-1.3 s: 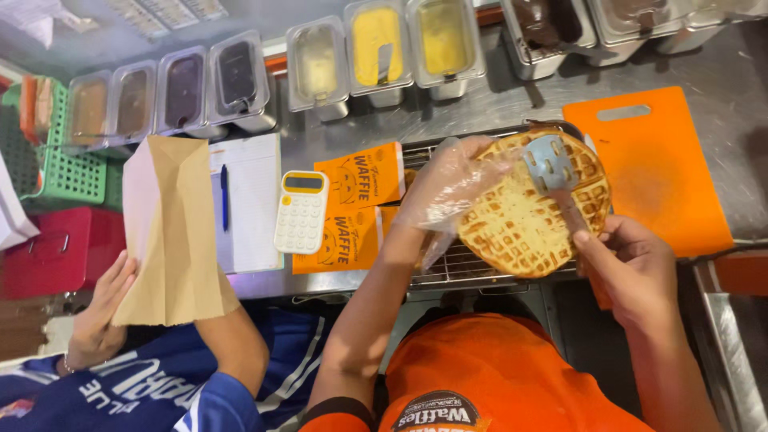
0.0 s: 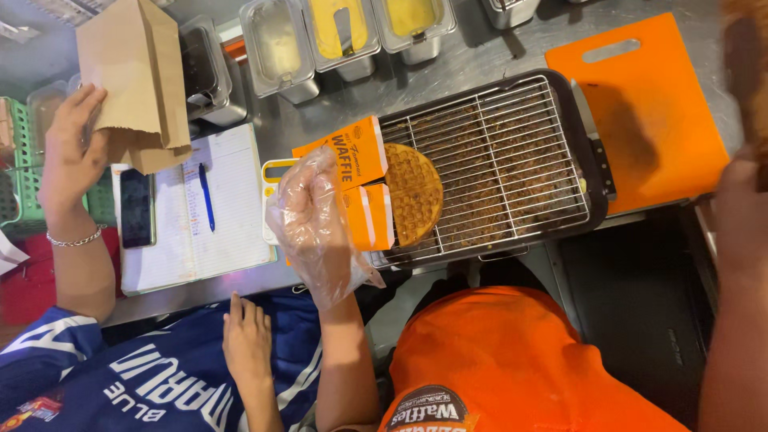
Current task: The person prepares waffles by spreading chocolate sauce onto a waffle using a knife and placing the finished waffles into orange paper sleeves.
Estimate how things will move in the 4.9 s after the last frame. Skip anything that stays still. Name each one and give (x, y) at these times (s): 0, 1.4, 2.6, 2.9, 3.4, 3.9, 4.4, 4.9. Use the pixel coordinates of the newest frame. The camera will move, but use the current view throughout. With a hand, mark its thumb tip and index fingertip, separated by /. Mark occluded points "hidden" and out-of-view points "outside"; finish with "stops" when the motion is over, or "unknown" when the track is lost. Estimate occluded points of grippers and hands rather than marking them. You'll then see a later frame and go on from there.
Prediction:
round waffle with chocolate spread: (746, 78) (669, 103) (496, 184) (554, 174) (527, 180) (585, 141) (602, 135) (493, 168)
metal tongs: hidden (698, 162) (558, 224) (600, 211) (608, 206) (645, 190) (663, 187) (513, 186)
left hand: (326, 176)/(331, 157) (325, 176)/(329, 162) (315, 266)/(315, 244) (315, 265)/(315, 243) (315, 269)/(313, 252) stops
right hand: (683, 174)/(696, 179) (661, 186)/(674, 184) (571, 238)/(568, 209) (606, 213)/(616, 196) (617, 203)/(631, 204) (636, 195)/(656, 191) (643, 192)/(653, 194) (533, 220)/(542, 205)

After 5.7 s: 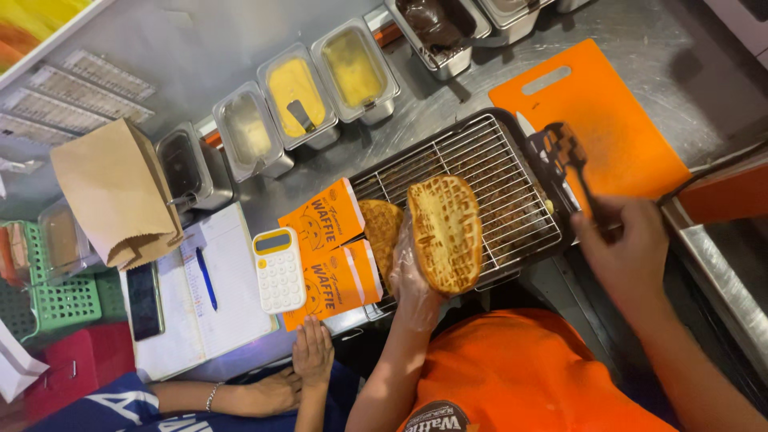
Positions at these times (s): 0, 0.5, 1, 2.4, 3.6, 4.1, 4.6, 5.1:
round waffle with chocolate spread: (445, 234) (436, 202) (418, 197) (411, 69) (501, 213) (500, 215) (494, 221) (492, 218)
metal tongs: (581, 186) (596, 171) stops
chocolate spreading knife: (454, 82) (454, 82) (454, 34) (460, 30) (559, 203) (556, 196) (515, 274) (538, 263)
left hand: (320, 327)/(314, 315) (442, 236)/(429, 226) (396, 223)/(396, 210) (354, 77)/(389, 48) (485, 177)/(484, 144) stops
right hand: (573, 219)/(593, 209) (518, 63)/(519, 33) (479, 38)/(481, 36) (529, 52)/(512, 49) (599, 239)/(592, 222) (594, 232)/(588, 217) (556, 303)/(544, 280) (575, 305)/(572, 285)

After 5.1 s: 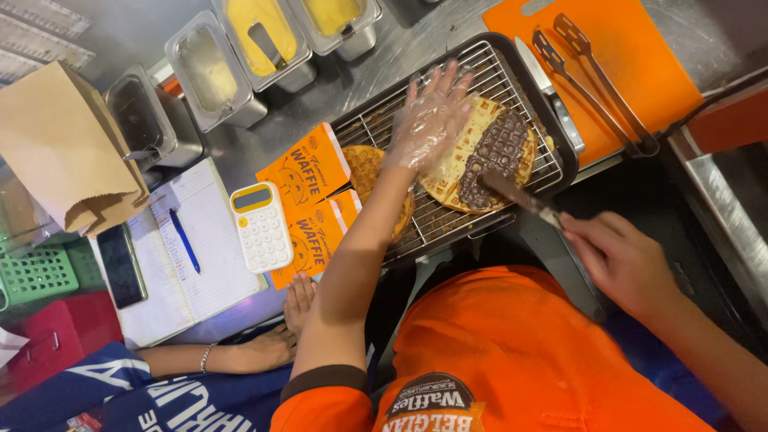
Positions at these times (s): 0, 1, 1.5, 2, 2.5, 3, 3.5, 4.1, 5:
chocolate spreading knife: (526, 200) (505, 198) (522, 200) (559, 171) (556, 176) (560, 179) (527, 187) (538, 192) (534, 220)
left hand: (469, 105)/(468, 72) (471, 116)/(477, 83) (470, 116)/(476, 84) (448, 78)/(444, 37) (383, 96)/(390, 118) (460, 129)/(432, 131) (447, 136)/(434, 96) (454, 139)/(443, 99) (448, 139)/(445, 101)
right hand: (564, 242)/(562, 222) (549, 241)/(540, 215) (563, 234)/(561, 213) (585, 209)/(583, 192) (582, 211)/(582, 196) (586, 213)/(587, 196) (567, 219)/(559, 199) (579, 224)/(574, 201) (587, 253)/(571, 229)

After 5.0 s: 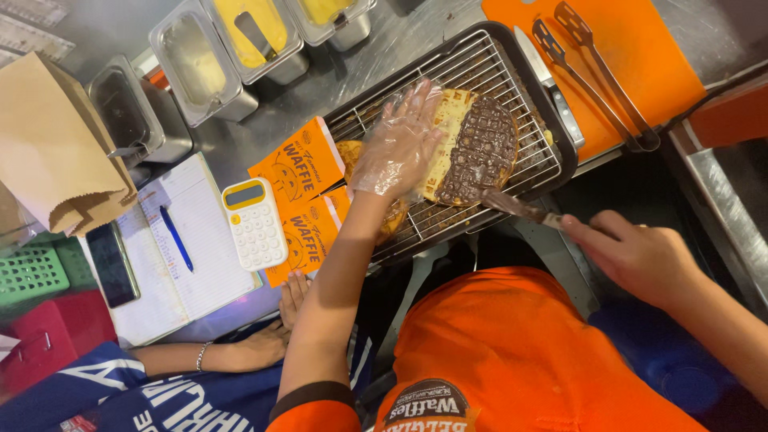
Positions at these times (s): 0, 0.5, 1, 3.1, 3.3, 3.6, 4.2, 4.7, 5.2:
round waffle with chocolate spread: (462, 148) (458, 143) (461, 146) (488, 148) stops
chocolate spreading knife: (528, 211) (541, 190) (518, 188) hidden hidden hidden hidden hidden hidden
left hand: (441, 129)/(437, 89) (433, 128)/(431, 85) (433, 138)/(420, 93) (339, 171)/(364, 129) (311, 224)/(372, 156) (414, 166)/(492, 145) (530, 233)/(541, 223) (491, 251)/(483, 225) (478, 259)/(478, 243)
right hand: (582, 244)/(566, 221) (582, 233)/(577, 210) (567, 209)/(547, 186) unknown

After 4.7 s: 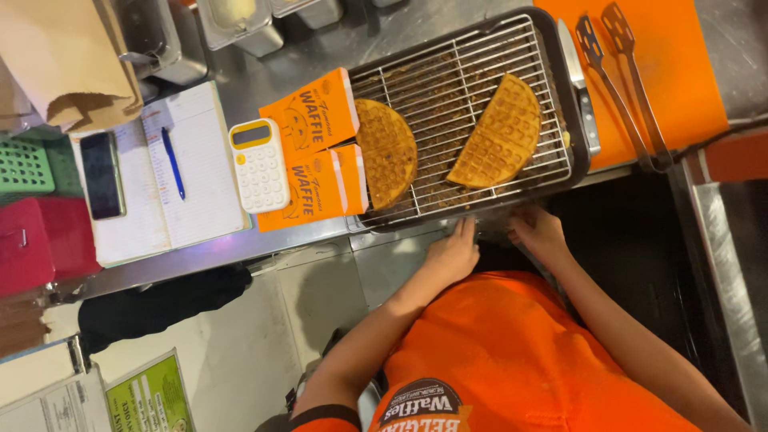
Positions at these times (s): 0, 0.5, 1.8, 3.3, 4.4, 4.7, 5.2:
metal tongs: (624, 90) (624, 90) (570, 122) (237, 265) (266, 291) (295, 328) (279, 348)
orange paper waffle sleeve: (314, 187) (314, 187) (301, 219) (174, 233) (208, 213) (241, 226) (151, 302)
left hand: (475, 249)/(471, 222) (461, 254)/(463, 239) (309, 243)/(303, 228) (230, 228)/(242, 206) (263, 230)/(259, 188) (296, 263)/(292, 228) (192, 322)/(165, 209)
right hand: (513, 218)/(514, 217) (506, 208)/(504, 213) (612, 147)/(594, 146) (365, 284)/(361, 245) (362, 292)/(356, 270) (373, 286)/(363, 271) (348, 301)/(340, 296)

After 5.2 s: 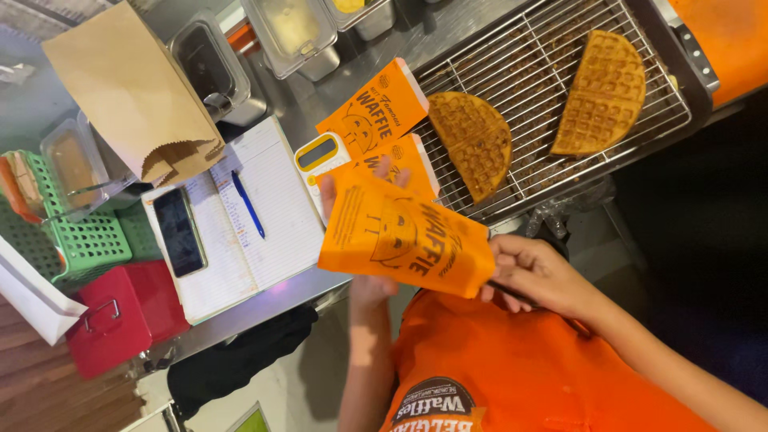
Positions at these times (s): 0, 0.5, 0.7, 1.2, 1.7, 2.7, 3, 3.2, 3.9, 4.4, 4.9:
metal tongs: (504, 288) (574, 228) (539, 210) (557, 194) (517, 168) (540, 211) (525, 121) (550, 125) (509, 192) (517, 219) (549, 246)
folded half-moon waffle: (473, 142) (473, 142) (473, 142) (495, 124) (491, 140) hidden hidden hidden hidden hidden hidden
orange paper waffle sleeve: (406, 234) (312, 210) (327, 207) (321, 218) (311, 207) (446, 206) (400, 103) (408, 101) (392, 108) stops
orange paper waffle sleeve: (398, 168) (398, 168) (398, 168) (398, 168) (398, 168) (398, 168) (398, 168) (398, 168) (382, 212) (387, 219) (479, 235)
left hand: (391, 281)/(323, 182) (269, 216)/(228, 177) (285, 213)/(252, 178) (289, 222)/(257, 187) (279, 214)/(241, 176) (392, 199)/(390, 165) (372, 106)/(371, 86) (370, 109)/(346, 96) (360, 199)/(368, 186) (364, 193)/(375, 185) (460, 212)/(460, 201)
right hand: (496, 264)/(482, 262) (603, 258)/(586, 256) (570, 242)/(557, 240) (574, 226)/(587, 211) (546, 197)/(545, 184) (521, 221)/(539, 224) (547, 134)/(552, 138) (586, 148)/(595, 139) (555, 214)/(548, 198) (557, 235)/(544, 223) (530, 260)/(521, 239)

